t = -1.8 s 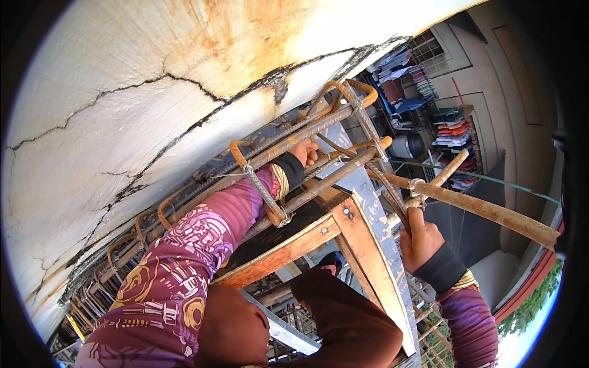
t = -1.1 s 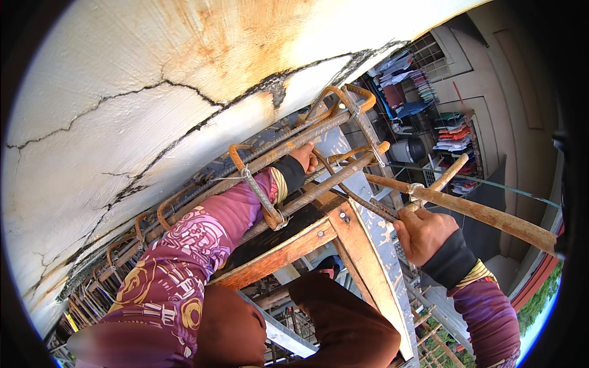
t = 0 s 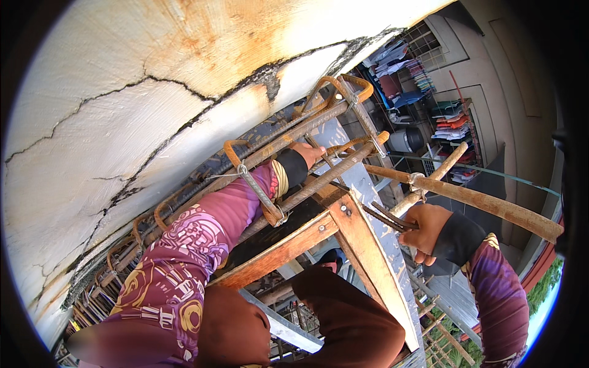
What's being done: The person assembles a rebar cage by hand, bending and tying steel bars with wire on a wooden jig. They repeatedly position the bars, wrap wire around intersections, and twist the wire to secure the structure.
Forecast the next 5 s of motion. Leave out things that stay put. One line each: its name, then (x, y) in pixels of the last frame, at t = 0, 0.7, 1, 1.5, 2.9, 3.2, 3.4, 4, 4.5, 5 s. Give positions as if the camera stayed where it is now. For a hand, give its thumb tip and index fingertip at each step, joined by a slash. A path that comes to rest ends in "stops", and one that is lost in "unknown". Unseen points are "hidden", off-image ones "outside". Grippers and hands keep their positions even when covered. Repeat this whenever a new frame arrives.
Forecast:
bent rebar tying hook: (368, 210) (375, 214) (371, 212) (374, 213) (385, 187) (369, 192) (351, 209) (305, 235) (290, 202) (392, 224)
left hand: (327, 147)/(315, 162) (329, 151)/(324, 160) (331, 148)/(326, 157) (334, 150)/(325, 158) (260, 170)/(262, 174) (263, 175)/(269, 178) (256, 197)/(268, 188) (289, 223)/(270, 193) (280, 229)/(272, 201) (284, 219)/(264, 188)
right hand: (406, 239)/(413, 239) (391, 238)/(390, 252) (379, 253)/(383, 261) (374, 255)/(387, 257) (398, 182)/(397, 175) (384, 179)/(385, 179) (399, 156)/(397, 162) (302, 202)/(309, 197) (276, 205)/(282, 194) (415, 203)/(414, 196)

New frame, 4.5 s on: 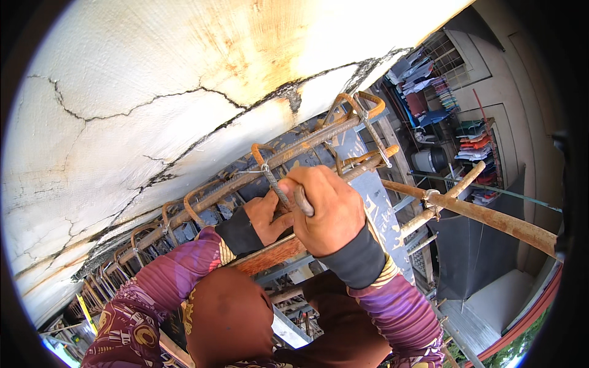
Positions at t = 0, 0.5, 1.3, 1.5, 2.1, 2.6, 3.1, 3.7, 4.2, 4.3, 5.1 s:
bent rebar tying hook: (300, 198) (383, 217) (386, 240) (372, 239) (372, 229) (379, 227) (379, 227) (379, 227) hidden hidden hidden
left hand: (292, 225)/(287, 200) (296, 216)/(281, 188) (285, 230)/(269, 185) (282, 231)/(263, 185) (290, 237)/(270, 189) (304, 235)/(279, 188) (307, 227)/(280, 181) (306, 229)/(274, 186) (289, 247)/(271, 205) (280, 253)/(259, 213) (141, 298)/(140, 292)
right hand: (285, 196)/(291, 186) (393, 192)/(395, 188) (438, 248)/(427, 251) (408, 251)/(405, 260) (396, 259)/(404, 257) (396, 271)/(395, 273) (399, 266)/(396, 271) (385, 271)/(389, 270) (391, 273)/(396, 272) (391, 272)/(395, 268) (244, 241)/(251, 217)

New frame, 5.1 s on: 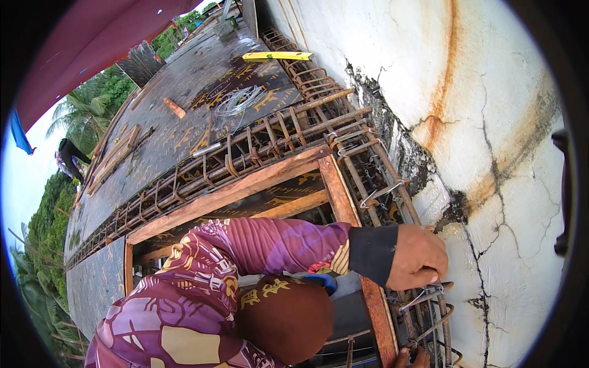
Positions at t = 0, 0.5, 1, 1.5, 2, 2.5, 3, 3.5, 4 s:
short piece of silver tie wire: hidden hidden hidden (222, 67) (449, 311) (449, 333) (449, 347) outside outside
left hand: (424, 276)/(427, 273) (231, 123)/(222, 124) (233, 131)/(228, 130) (215, 78)/(211, 82) (450, 312)/(461, 304) (433, 350)/(470, 364) (415, 340)/(469, 315) outside/(449, 346) outside/(441, 351)
right hand: (405, 348)/(416, 348) (408, 346)/(420, 350) (408, 347)/(418, 350) (404, 348)/(414, 351) (407, 349)/(415, 349) (432, 352)/(436, 348) (446, 354)/(446, 350) outside/(460, 355) outside/(464, 363)

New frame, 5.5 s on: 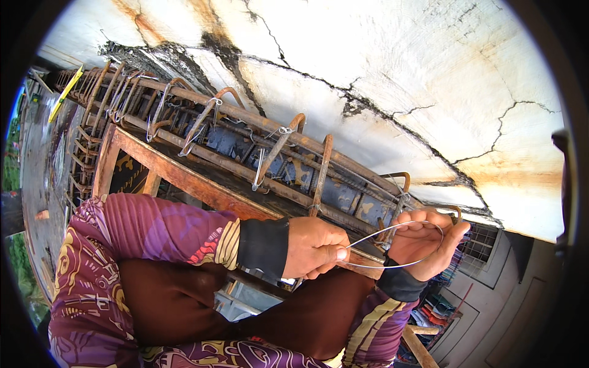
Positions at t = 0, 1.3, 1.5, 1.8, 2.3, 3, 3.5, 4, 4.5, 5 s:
short piece of silver tie wire: (440, 234) (333, 75) (333, 75) (339, 76) (343, 186) (318, 276) (302, 272) (309, 243) (301, 204) (321, 155)
left hand: (348, 247)/(334, 262) (250, 124)/(259, 129) (249, 124)/(259, 130) (254, 123)/(264, 130) (262, 184)/(260, 196) (264, 259)/(258, 259) (248, 260)/(252, 251) (220, 207)/(286, 192) (276, 199)/(289, 193) (308, 167)/(305, 162)
right hand: (466, 227)/(438, 216) (329, 158)/(344, 149) (329, 158)/(345, 149) (329, 151)/(345, 143) (325, 239)/(349, 181) (334, 295)/(338, 264) (325, 284)/(327, 281) (340, 258)/(339, 255) (317, 216)/(319, 215) (325, 152)/(338, 153)

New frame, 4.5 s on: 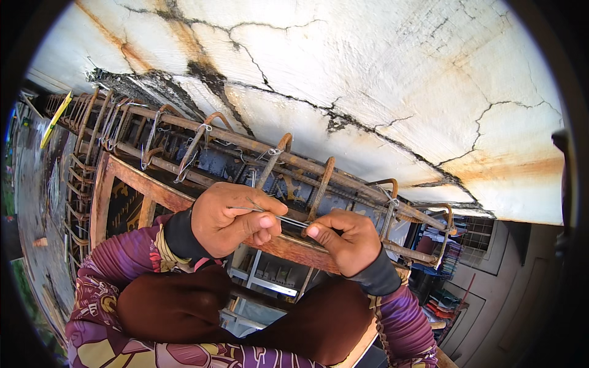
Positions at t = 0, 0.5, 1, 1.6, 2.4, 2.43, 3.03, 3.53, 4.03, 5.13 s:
bent rebar tying hook: hidden hidden hidden hidden hidden hidden hidden (363, 309) hidden (445, 229)
short piece of silver tie wire: (294, 222) (309, 173) (330, 171) (331, 169) (337, 159) (338, 162) (334, 154) (314, 132) (333, 146) (343, 149)
left hand: (271, 220)/(282, 213) (298, 186)/(294, 182) (313, 168)/(307, 173) (312, 173)/(315, 175) (335, 155)/(328, 156) (336, 158)/(330, 159) (336, 148)/(333, 146) (311, 130)/(313, 136) (334, 144)/(333, 151) (342, 151)/(338, 155)
right hand: (311, 231)/(312, 230) (313, 170)/(325, 169) (357, 173)/(359, 169) (346, 164)/(354, 170) (343, 164)/(343, 169) (345, 166)/(344, 170) (339, 163)/(340, 164) (384, 318)/(385, 321) (337, 331)/(339, 333) (488, 256)/(496, 247)

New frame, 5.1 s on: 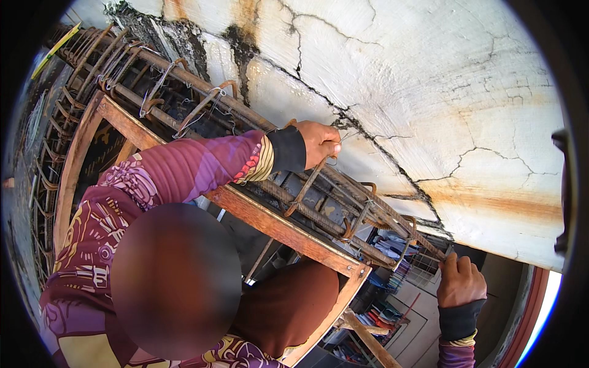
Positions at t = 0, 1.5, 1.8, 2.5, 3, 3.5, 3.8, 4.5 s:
bent rebar tying hook: (414, 235) (425, 232) (425, 240) (446, 180) (478, 139) (487, 90) (455, 72) (466, 138)
short piece of silver tie wire: (339, 147) (345, 159) (349, 156) (348, 148) (349, 153) (349, 159) (346, 158) (353, 164)
left hand: (338, 148)/(332, 151) (350, 160)/(343, 162) (351, 161)/(345, 164) (349, 141)/(344, 161) (338, 162)/(339, 160) (338, 162)/(346, 168) (331, 160)/(342, 165) (338, 169)/(343, 176)
right hand: (446, 267)/(454, 260) (485, 256)/(493, 230) (465, 259)/(496, 229) (468, 206)/(503, 225) (518, 181)/(517, 139) unknown

